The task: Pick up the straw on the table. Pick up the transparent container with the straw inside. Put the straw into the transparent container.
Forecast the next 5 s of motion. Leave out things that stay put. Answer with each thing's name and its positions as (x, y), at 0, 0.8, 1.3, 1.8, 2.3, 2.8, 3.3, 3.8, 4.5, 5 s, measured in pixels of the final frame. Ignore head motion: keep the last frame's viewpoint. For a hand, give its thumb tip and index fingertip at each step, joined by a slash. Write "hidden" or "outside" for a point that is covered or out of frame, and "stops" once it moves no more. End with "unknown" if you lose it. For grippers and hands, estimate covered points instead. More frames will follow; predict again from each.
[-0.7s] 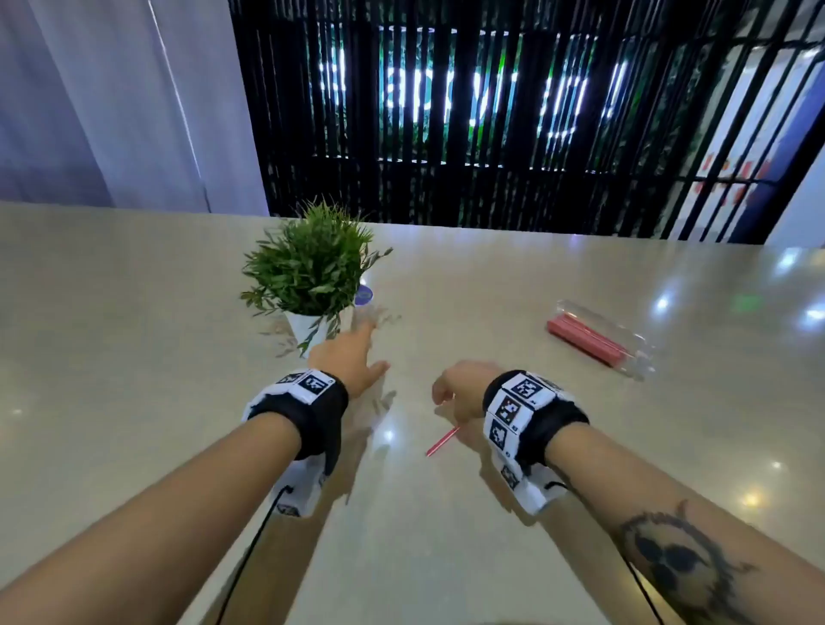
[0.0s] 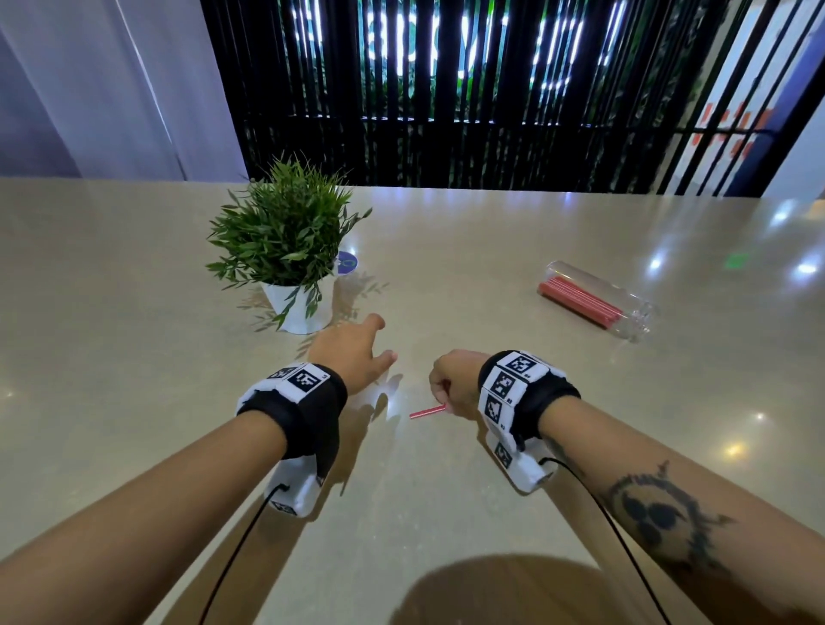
red and white striped straw: (445, 407) (573, 317) (683, 342) (700, 354) (700, 352) (635, 316) (545, 190) (501, 137) (458, 201) hidden
transparent container of red straws: (596, 300) (596, 300) (596, 300) (601, 302) (594, 312) (534, 296) (462, 323) (443, 310) (435, 311) (429, 310)
left hand: (396, 347)/(380, 321) (521, 304)/(517, 270) (586, 308)/(598, 258) (575, 319)/(606, 269) (590, 334)/(585, 291) (566, 311)/(519, 287) (489, 328)/(453, 300) (481, 321)/(435, 280) (465, 331)/(428, 283) (462, 330)/(423, 279)
right hand: (460, 395)/(450, 404) (561, 300)/(566, 310) (676, 319)/(676, 331) (696, 329)/(690, 344) (693, 326)/(688, 341) (627, 288)/(627, 305) (547, 171)/(559, 174) (502, 124)/(516, 120) (456, 184)/(462, 193) (460, 168)/(458, 166)

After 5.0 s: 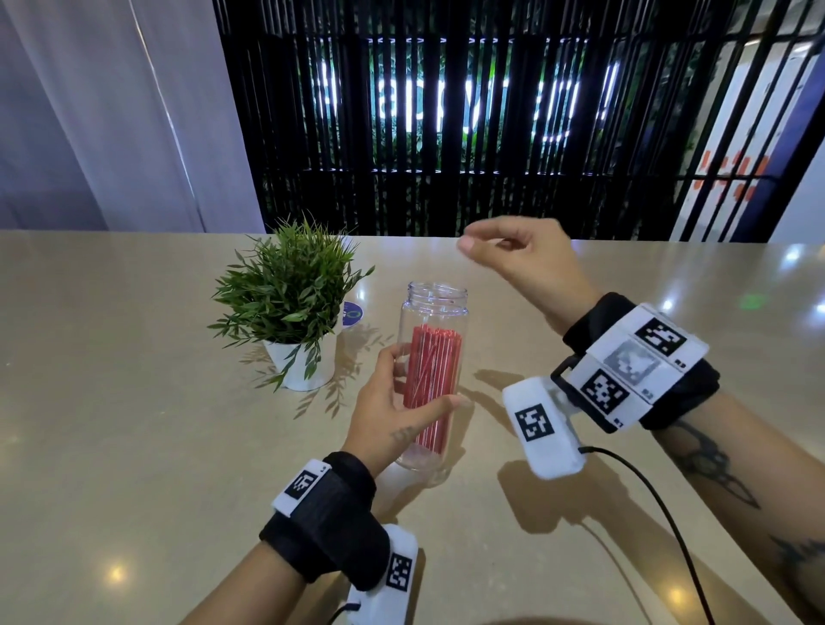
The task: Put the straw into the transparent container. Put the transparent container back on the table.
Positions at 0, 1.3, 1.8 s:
transparent container of red straws: (429, 376) (427, 317) (429, 319)
left hand: (464, 400)/(424, 341) (428, 356)/(405, 289) (411, 344)/(404, 287)
right hand: (458, 236)/(457, 232) (443, 321)/(450, 300) (450, 322)/(445, 304)

